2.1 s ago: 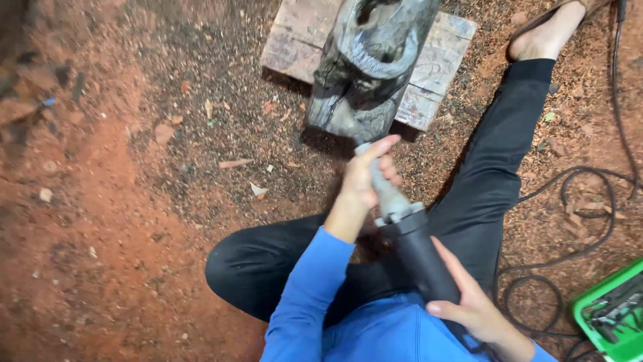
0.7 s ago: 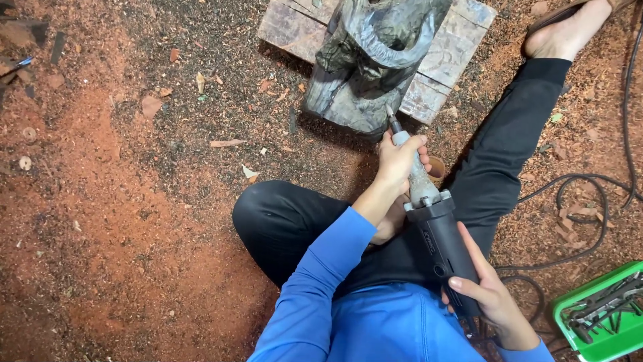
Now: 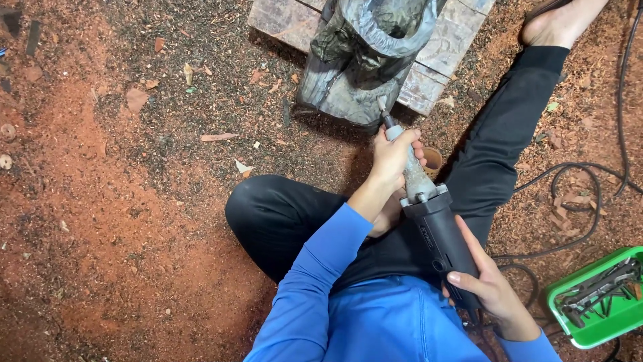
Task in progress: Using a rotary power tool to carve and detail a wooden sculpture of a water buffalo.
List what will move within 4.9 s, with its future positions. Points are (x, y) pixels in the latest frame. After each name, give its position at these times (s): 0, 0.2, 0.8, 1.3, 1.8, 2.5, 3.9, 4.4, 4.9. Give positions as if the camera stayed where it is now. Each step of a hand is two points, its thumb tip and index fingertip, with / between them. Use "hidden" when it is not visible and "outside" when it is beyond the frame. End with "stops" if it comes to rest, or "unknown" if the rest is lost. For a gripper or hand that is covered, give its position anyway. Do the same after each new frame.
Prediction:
black and grey rotary power tool: (430, 211) (428, 210) (426, 211) (415, 214) (410, 213) (474, 170) (500, 154) (502, 141) (507, 135)
left hand: (415, 133)/(405, 130) (412, 132)/(406, 131) (406, 136)/(394, 120) (387, 140)/(389, 127) (393, 136)/(400, 128) (430, 99)/(441, 90) (436, 86)/(450, 76) (442, 76)/(454, 63) (445, 66)/(456, 58)
right hand: (451, 280)/(455, 218) (450, 279)/(454, 218) (450, 279)/(452, 217) (439, 283)/(440, 216) (425, 281)/(426, 215) (516, 267)/(520, 175) (570, 255)/(561, 152) (567, 240)/(563, 141) (570, 231)/(566, 134)

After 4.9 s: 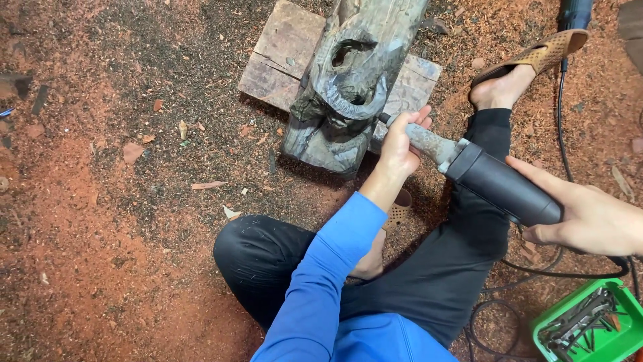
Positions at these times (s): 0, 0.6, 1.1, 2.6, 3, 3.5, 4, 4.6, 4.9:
black and grey rotary power tool: (468, 166) (477, 164) (465, 200) (547, 238) (568, 225) (575, 232) (504, 238) (365, 205) (363, 209)
wooden water buffalo sculpture: (357, 66) (357, 66) (357, 66) (328, 120) (347, 108) (355, 58) (347, 56) stops
left hand: (412, 117)/(420, 111) (419, 117)/(427, 109) (445, 134)/(443, 132) (325, 178)/(307, 154) (365, 152)/(342, 126) (384, 65)/(363, 57) (406, 204)/(410, 191) (345, 149)/(348, 140) (334, 157)/(337, 151)
right hand: (532, 240)/(512, 161) (547, 228)/(511, 156) (490, 268)/(482, 201) (526, 328)/(489, 282) (541, 322)/(515, 268) (538, 322)/(503, 272) (480, 324)/(453, 277) (394, 249)/(394, 198) (474, 96)/(483, 89)

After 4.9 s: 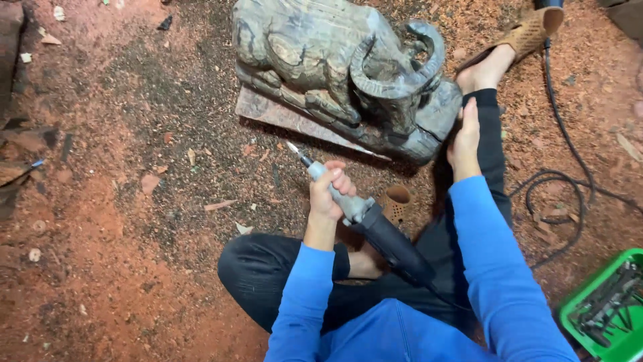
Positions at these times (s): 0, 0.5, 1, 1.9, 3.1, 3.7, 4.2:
black and grey rotary power tool: (370, 219) (366, 219) (384, 225) (394, 214) (403, 215) (410, 213) (412, 214)
wooden water buffalo sculpture: (344, 72) (345, 71) (323, 101) stops
left hand: (338, 172)/(340, 167) (330, 176)/(330, 167) (360, 166)/(357, 166) (365, 161)/(363, 164) (376, 159)/(391, 151) (383, 159)/(385, 157) (386, 157)/(391, 152)
right hand: (465, 104)/(474, 96) (451, 90)/(471, 78) (422, 289)/(419, 233) (425, 287)/(420, 234) (430, 284)/(430, 231) (440, 284)/(440, 231) (441, 283)/(442, 230)

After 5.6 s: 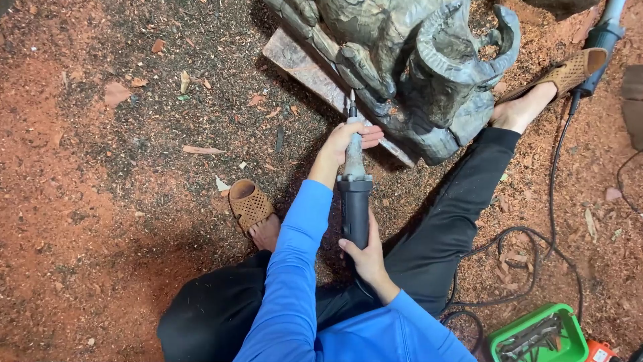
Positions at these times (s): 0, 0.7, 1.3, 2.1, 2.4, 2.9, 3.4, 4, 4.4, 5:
black and grey rotary power tool: (355, 187) (349, 189) (351, 191) (354, 189) (355, 190) (371, 202) (446, 210) (450, 208) (451, 208) (457, 208)
left hand: (368, 130)/(374, 127) (368, 132)/(378, 127) (370, 135)/(380, 128) (371, 134)/(381, 128) (373, 135)/(382, 128) (383, 142)/(389, 138) (447, 141)/(455, 140) (452, 142)/(455, 147) (453, 143)/(456, 149) (463, 145)/(463, 153)
right hand: (341, 239)/(367, 206) (328, 235)/(360, 206) (330, 237)/(362, 208) (330, 235)/(363, 204) (331, 236)/(364, 205) (362, 257)/(386, 219) (460, 287)/(474, 228) (470, 282)/(475, 225) stops

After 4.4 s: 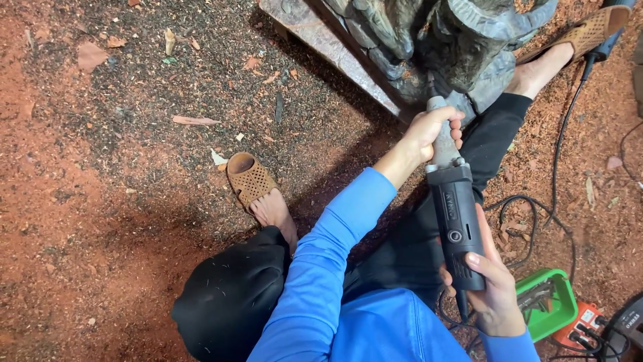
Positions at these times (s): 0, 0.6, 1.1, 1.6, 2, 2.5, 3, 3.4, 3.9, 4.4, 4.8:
black and grey rotary power tool: (450, 184) (456, 185) (459, 175) (456, 174) (455, 172) (455, 171) (449, 170) (449, 170) (448, 174) (446, 179) (444, 181)
left hand: (456, 115)/(458, 121) (466, 118)/(465, 126) (471, 112)/(471, 120) (471, 112)/(471, 123) (473, 112)/(474, 123) (474, 112)/(474, 122) (473, 113)/(473, 125) (472, 113)/(471, 123) (466, 116)/(464, 126) (461, 118)/(460, 128) (459, 120)/(458, 129)
right hand: (470, 260)/(474, 201) (471, 260)/(471, 200) (469, 250)/(469, 195) (464, 250)/(467, 197) (460, 248)/(460, 200) (455, 245)/(450, 204) (449, 243)/(442, 205) (448, 245)/(450, 201) (451, 248)/(458, 197) (450, 252)/(457, 196) (450, 255)/(461, 201)

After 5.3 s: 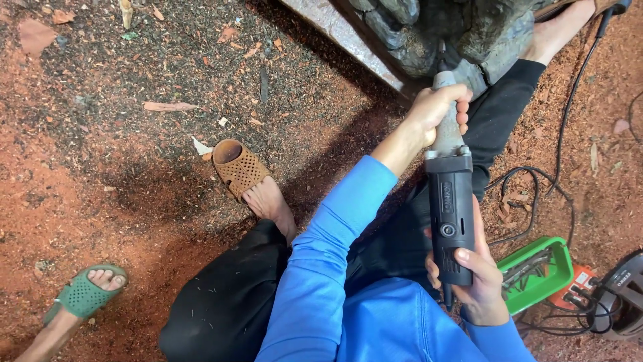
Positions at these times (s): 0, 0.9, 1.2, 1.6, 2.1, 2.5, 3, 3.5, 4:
black and grey rotary power tool: (449, 171) (460, 167) (461, 165) (462, 163) (457, 171) (482, 182) (488, 158) (483, 152) (487, 159)
left hand: (465, 94)/(466, 104) (458, 90)/(461, 92) (458, 87)/(462, 88) (461, 86)/(461, 93) (463, 94)/(461, 99) (487, 99)/(490, 88) (468, 76)/(470, 77) (457, 77)/(457, 80) (463, 81)/(464, 79)
right hand: (458, 255)/(469, 191) (502, 261)/(494, 196) (506, 256)/(495, 193) (506, 254)/(495, 192) (491, 261)/(484, 200) (511, 276)/(505, 217) (524, 246)/(526, 193) (519, 244)/(522, 188) (528, 247)/(530, 193)

